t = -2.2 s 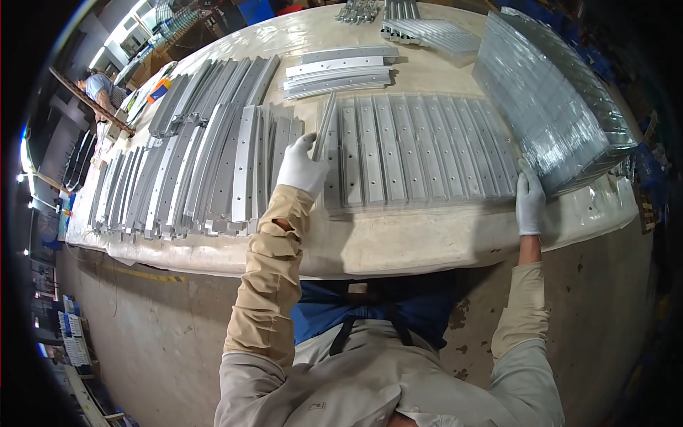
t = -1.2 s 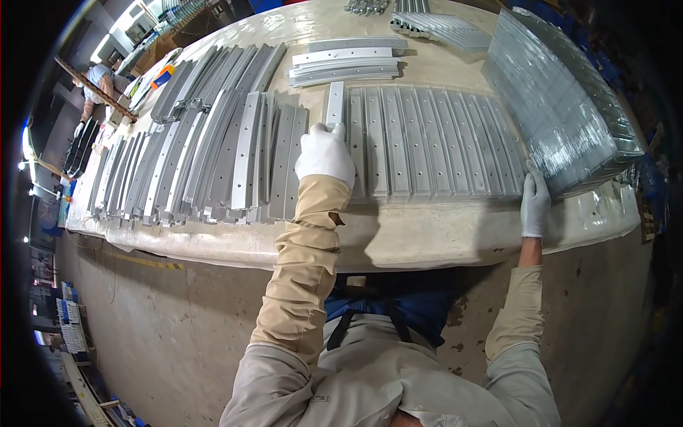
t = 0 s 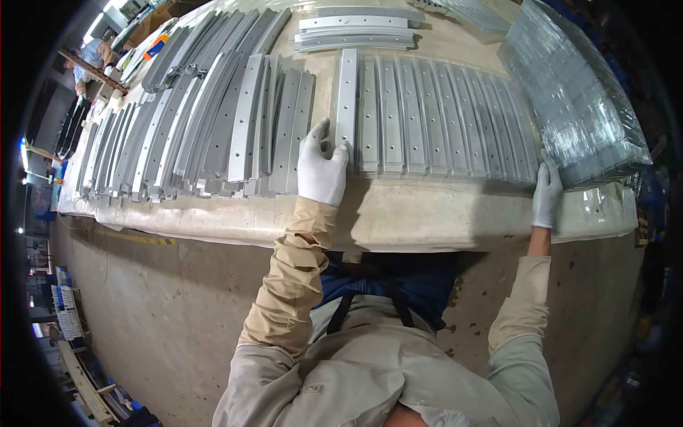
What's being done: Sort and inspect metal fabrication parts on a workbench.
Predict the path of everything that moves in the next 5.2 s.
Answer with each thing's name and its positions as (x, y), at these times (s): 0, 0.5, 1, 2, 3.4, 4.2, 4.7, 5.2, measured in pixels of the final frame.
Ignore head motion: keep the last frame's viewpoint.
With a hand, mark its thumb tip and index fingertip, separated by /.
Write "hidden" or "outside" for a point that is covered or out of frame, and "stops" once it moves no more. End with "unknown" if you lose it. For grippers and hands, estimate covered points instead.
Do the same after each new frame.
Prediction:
bunch of aluminum strips: hidden hidden hidden (391, 29) (369, 120) (376, 201) (334, 186) (328, 177)
aluminum strip with holes: hidden hidden hidden hidden hidden (430, 175) (470, 144) (402, 113)
left hand: (345, 141)/(329, 126) (345, 156)/(330, 136) (362, 162)/(333, 137) (390, 205)/(375, 168) (417, 223)/(387, 159) (405, 236)/(397, 200) (366, 222)/(351, 187) (358, 211)/(341, 180)
right hand: (546, 165)/(545, 152) (550, 166)/(549, 154) (554, 173)/(552, 161) (395, 29)/(384, 10) (380, 185)/(380, 151) (410, 173)/(434, 143) (450, 123)/(457, 114) (388, 78)/(395, 73)

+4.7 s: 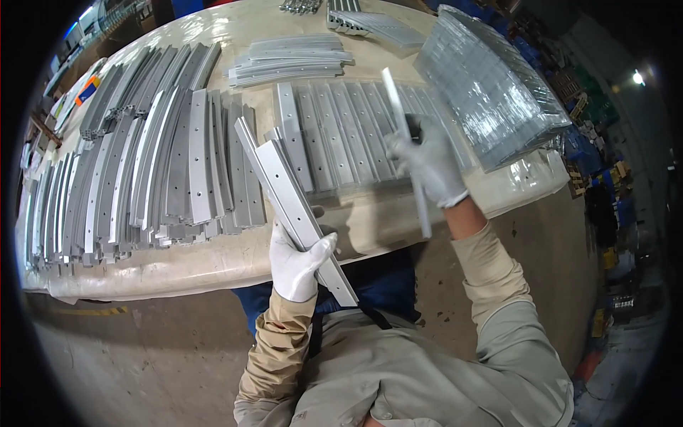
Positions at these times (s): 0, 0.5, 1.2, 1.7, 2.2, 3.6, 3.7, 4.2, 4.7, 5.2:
bunch of aluminum strips: (296, 211) (285, 205) (288, 210) (293, 207) (290, 212) (261, 176) (270, 174) (277, 176) (273, 179) (271, 179)
aluminum strip with holes: (407, 149) (335, 135) (317, 136) stops
aluminum strip with holes: hidden hidden hidden hidden hidden (342, 122) (340, 122) (327, 125) (331, 132) (345, 118)
left hand: (334, 237)/(310, 209) (322, 230)/(297, 205) (322, 234)/(301, 209) (317, 223)/(302, 201) (317, 226)/(299, 204) (299, 207)/(273, 187) (304, 208)/(277, 187) (309, 211)/(282, 188) stops
right hand: (390, 134)/(392, 126) (323, 104)/(327, 98) (322, 109)/(325, 95) (331, 179)/(330, 155) (338, 190)/(338, 179) (353, 145)/(363, 127) (346, 141)/(353, 120) (328, 153)/(335, 131) (347, 184)/(350, 148) (368, 152)/(368, 136)

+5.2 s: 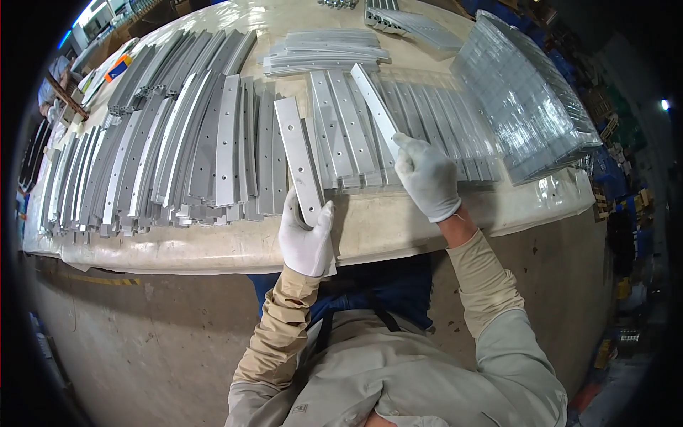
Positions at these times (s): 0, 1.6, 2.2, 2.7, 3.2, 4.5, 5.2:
bunch of aluminum strips: (300, 169) (303, 169) (302, 169) (300, 168) (306, 162) (315, 165) (317, 163)
aluminum strip with holes: (379, 115) (388, 110) (371, 112) (364, 116) (372, 129) (363, 128) (367, 124)
right hand: (399, 152)/(401, 136) (405, 147)/(414, 139) (390, 168)/(392, 152) (386, 164)/(384, 144) (403, 155)/(404, 139) (369, 118)/(377, 109) (366, 120)/(374, 118)

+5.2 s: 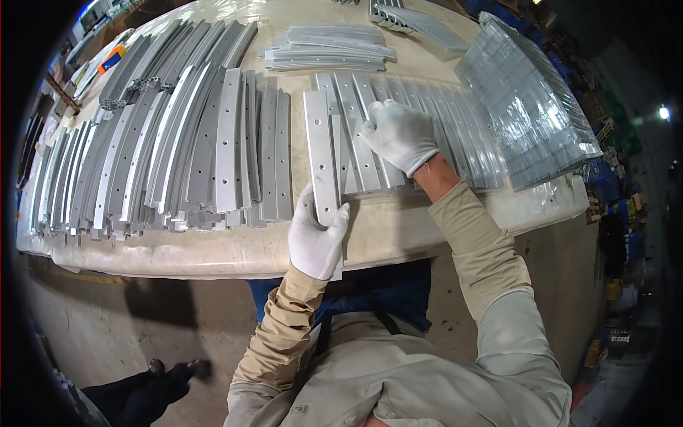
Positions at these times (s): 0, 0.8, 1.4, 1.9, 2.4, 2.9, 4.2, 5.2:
bunch of aluminum strips: (322, 165) (313, 164) (304, 181) (337, 184) (328, 169) (324, 141) (305, 135) (418, 126)
aluminum strip with holes: hidden hidden hidden (363, 196) (397, 178) (407, 121) (391, 123) (395, 135)
left hand: (346, 209)/(324, 180) (343, 204)/(322, 178) (336, 214)/(323, 190) (375, 216)/(366, 194) (363, 205)/(353, 175) (326, 179)/(311, 151) (323, 179)/(311, 161) (344, 169)/(321, 135)
right hand: (373, 121)/(381, 119) (365, 136)/(381, 117) (400, 197)/(407, 179) (387, 248)/(379, 236) (426, 226)/(413, 202) (414, 148)/(422, 126) (396, 140)/(409, 120) (431, 157)/(435, 130)

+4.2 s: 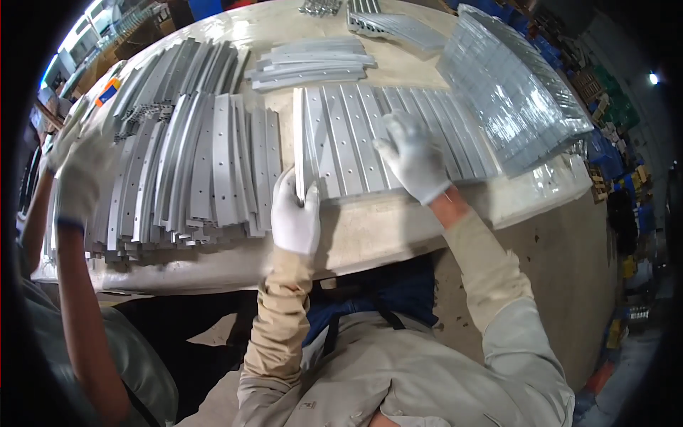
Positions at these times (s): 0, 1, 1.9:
bunch of aluminum strips: (299, 147) (407, 128) (400, 139)
left hand: (317, 187)/(306, 171) (337, 175)/(312, 146) (328, 182)/(316, 157)
right hand: (384, 143)/(394, 123) (421, 156)/(422, 130) (377, 132)/(388, 102)

